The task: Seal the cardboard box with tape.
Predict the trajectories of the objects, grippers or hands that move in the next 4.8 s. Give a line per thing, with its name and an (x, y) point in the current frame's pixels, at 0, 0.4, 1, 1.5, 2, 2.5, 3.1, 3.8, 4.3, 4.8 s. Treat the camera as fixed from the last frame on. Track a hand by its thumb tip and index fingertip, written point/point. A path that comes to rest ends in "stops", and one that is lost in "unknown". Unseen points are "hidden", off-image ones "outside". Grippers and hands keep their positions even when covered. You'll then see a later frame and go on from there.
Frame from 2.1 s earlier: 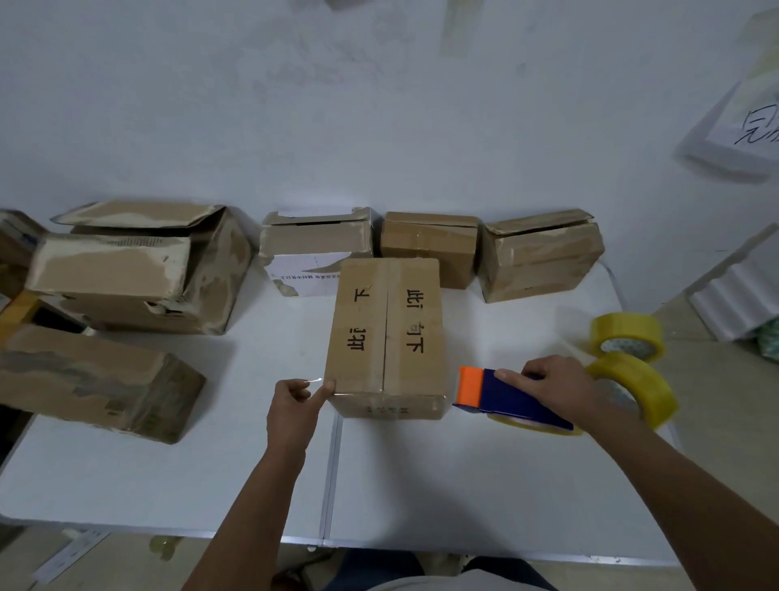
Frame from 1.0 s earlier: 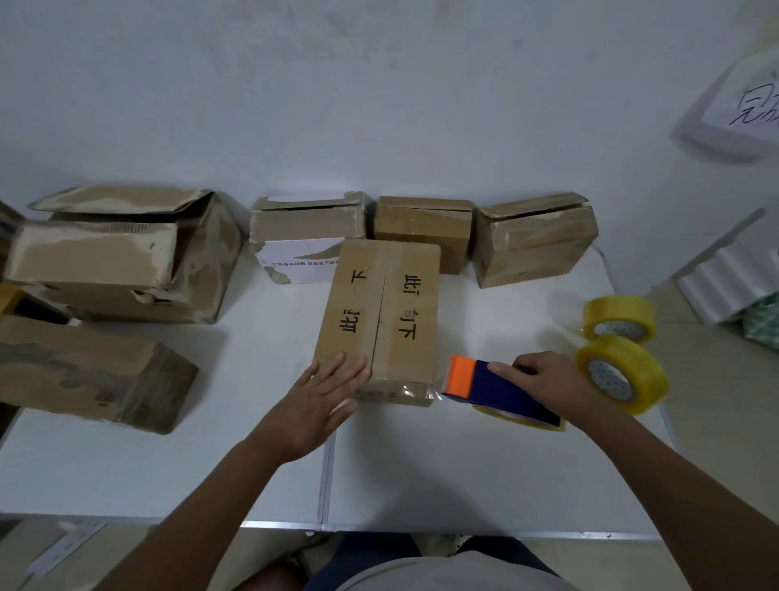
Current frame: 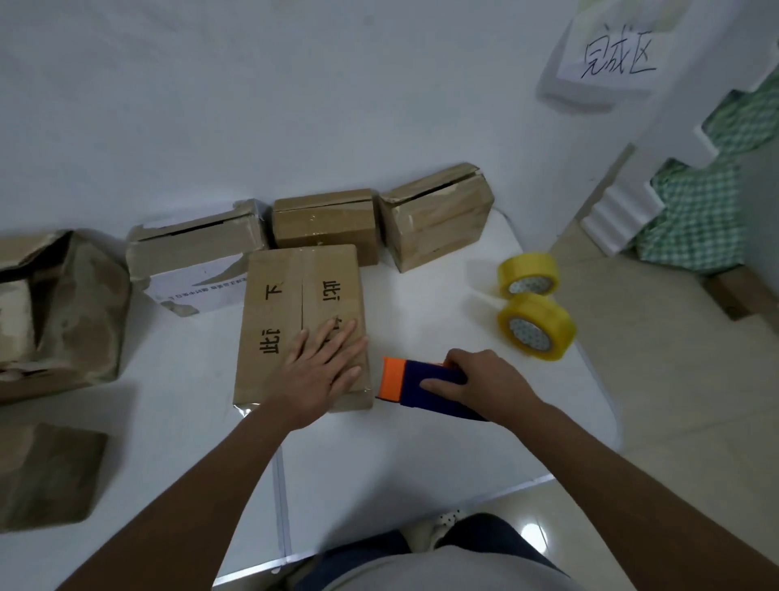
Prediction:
cardboard box with black Chinese characters: (302, 323) (302, 323) (295, 331) stops
blue and orange tape dispenser: (428, 386) (447, 387) (426, 374) (471, 349) (439, 366) (446, 368) stops
left hand: (354, 367)/(364, 333) (355, 367)/(363, 333) (365, 372)/(357, 327) (364, 368)/(355, 324) (364, 366)/(355, 325) (352, 360)/(356, 325) (346, 397)/(352, 350) stops
right hand: (423, 379)/(447, 371) (442, 379)/(460, 371) (422, 364)/(450, 365) (461, 333)/(493, 351) (414, 368)/(437, 360) (395, 350)/(375, 368) (391, 358)/(391, 365) (391, 348)/(390, 359) (369, 346)/(372, 354) (370, 388)/(366, 354)

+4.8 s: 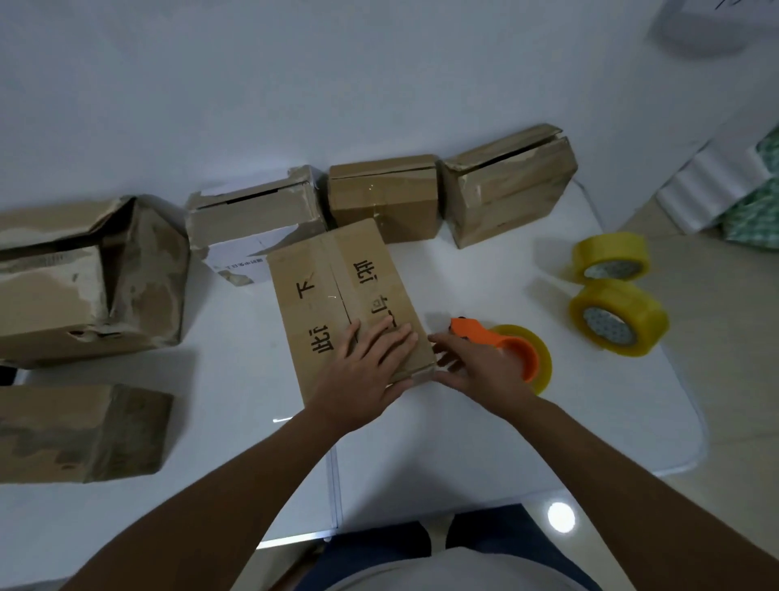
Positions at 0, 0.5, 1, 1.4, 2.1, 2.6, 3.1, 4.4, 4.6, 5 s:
cardboard box with black Chinese characters: (344, 307) (346, 308) (352, 316) (360, 308) (365, 310) (366, 306) (367, 307) (309, 344) (307, 351) (307, 351)
left hand: (410, 378)/(408, 334) (409, 380)/(407, 336) (306, 325)/(322, 317) (266, 418)/(294, 415) (284, 391)/(295, 404) (285, 386)/(297, 384) (310, 402)/(295, 375) (195, 358)/(173, 330) (122, 336)/(102, 310) outside
right hand: (430, 375)/(426, 338) (419, 376)/(422, 317) (369, 391)/(357, 343) (325, 407)/(310, 368) (312, 403)/(303, 360) (313, 401)/(303, 361) (317, 403)/(306, 363) (350, 296)/(366, 276) (273, 270)/(282, 253) (112, 276)/(140, 264)

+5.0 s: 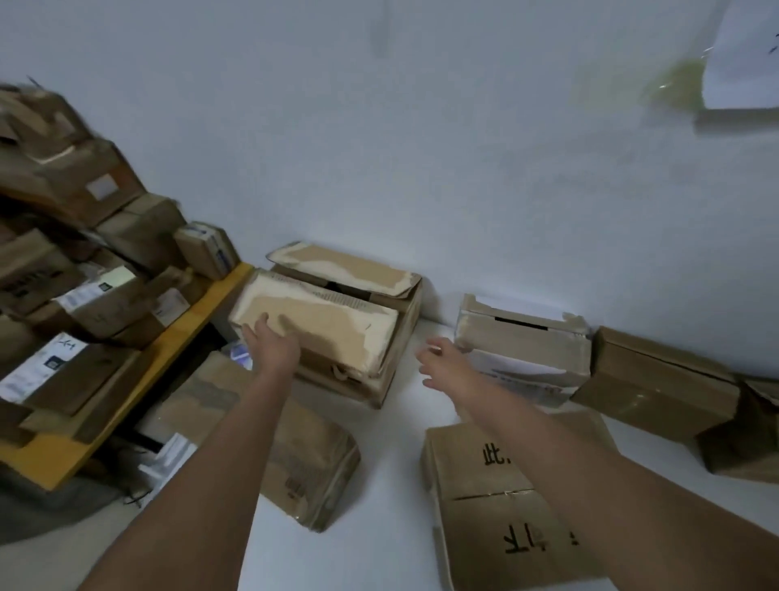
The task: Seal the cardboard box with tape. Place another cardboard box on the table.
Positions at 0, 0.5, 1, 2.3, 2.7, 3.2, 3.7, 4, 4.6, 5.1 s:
cardboard box with black Chinese characters: (517, 506) (517, 506) (517, 506) (517, 506) (517, 506) (517, 506) (517, 506) (517, 506) (517, 506) (501, 432)
large cardboard box with torn flaps: (329, 320) (331, 318) (338, 307) outside outside outside outside outside outside outside
left hand: (284, 334)/(264, 317) (250, 309)/(233, 310) (245, 239)/(241, 243) outside outside outside outside outside outside (481, 483)/(482, 453)
right hand: (414, 348)/(424, 342) (371, 367)/(382, 351) (412, 310)/(409, 300) outside unknown

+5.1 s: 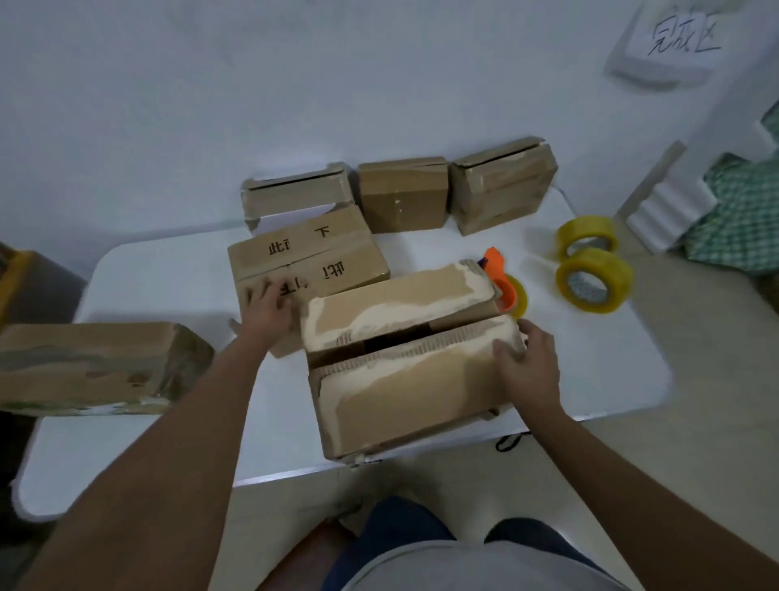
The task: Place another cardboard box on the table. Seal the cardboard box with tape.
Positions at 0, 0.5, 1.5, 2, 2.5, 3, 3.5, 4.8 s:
cardboard box with black Chinese characters: (307, 268) (302, 269) (220, 295) (205, 285) (158, 237) (165, 241) stops
large cardboard box with torn flaps: (411, 359) (435, 371) (435, 371) (435, 371) (435, 371) (435, 371) (396, 358) (343, 329)
long cardboard box with gray strip: (100, 368) (100, 368) (36, 388) (17, 395) (111, 310) stops
left hand: (287, 299)/(286, 283) (274, 320)/(278, 290) (112, 428)/(105, 374) (80, 440)/(72, 387) (150, 358)/(153, 314) (287, 311)/(293, 302) (292, 347)/(286, 319) (345, 317)/(349, 300)
right hand: (497, 342)/(518, 323) (381, 259)/(383, 238) (267, 303)/(255, 268) (235, 301)/(234, 273) (186, 251)/(193, 220) (387, 227)/(394, 208) (459, 308)/(451, 280) (464, 263)/(494, 274)

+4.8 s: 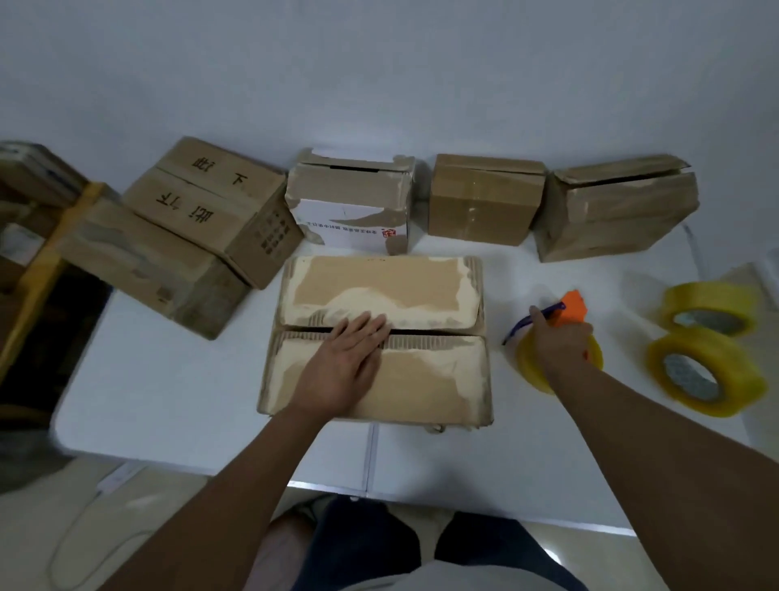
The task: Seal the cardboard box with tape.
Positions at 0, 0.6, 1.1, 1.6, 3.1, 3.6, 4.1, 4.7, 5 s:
blue and orange tape dispenser: (555, 341) (555, 336) (566, 340) (553, 286) (380, 302) (394, 321) (402, 309) (399, 299) (396, 286)
left hand: (376, 349)/(386, 327) (376, 350)/(387, 326) (374, 352)/(387, 327) (375, 351)/(389, 330) (297, 284)/(310, 292) (212, 293)/(223, 299) (219, 291)/(227, 295) (184, 290)/(203, 299) (192, 286)/(203, 289)
right hand: (534, 308)/(568, 327) (550, 324)/(565, 337) (530, 336)/(549, 344) (605, 262)/(583, 298) (357, 263)/(362, 262) (357, 275)/(372, 289) (349, 277)/(366, 282) (342, 254)/(355, 267) (331, 241)/(352, 256)

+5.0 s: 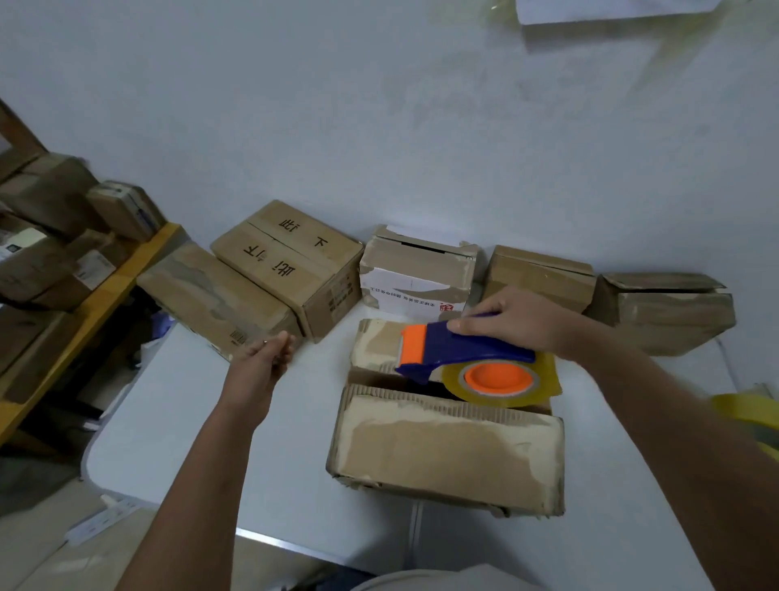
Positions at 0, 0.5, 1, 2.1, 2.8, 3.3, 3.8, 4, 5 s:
blue and orange tape dispenser: (476, 362) (475, 393) (472, 394) (485, 395) (491, 371) (488, 394) (477, 413) (464, 414) (502, 391)
large cardboard box with torn flaps: (446, 418) (446, 418) (446, 418) (446, 417) (449, 393) (451, 406) (456, 419) (442, 412) (465, 404)
left hand: (286, 336)/(295, 340) (302, 363)/(310, 364) (340, 388)/(345, 392) (369, 399)/(370, 388) (386, 377)/(352, 361) (416, 403)/(386, 383) (494, 535)/(424, 439) (472, 516)/(416, 430) (464, 492)/(415, 415)
right hand: (449, 317)/(454, 331) (452, 361)/(461, 366) (450, 357)/(458, 360) (488, 382)/(487, 382) (505, 346)/(502, 353) (504, 371)/(494, 388) (497, 394)/(488, 414) (485, 396)/(476, 415) (515, 377)/(506, 384)

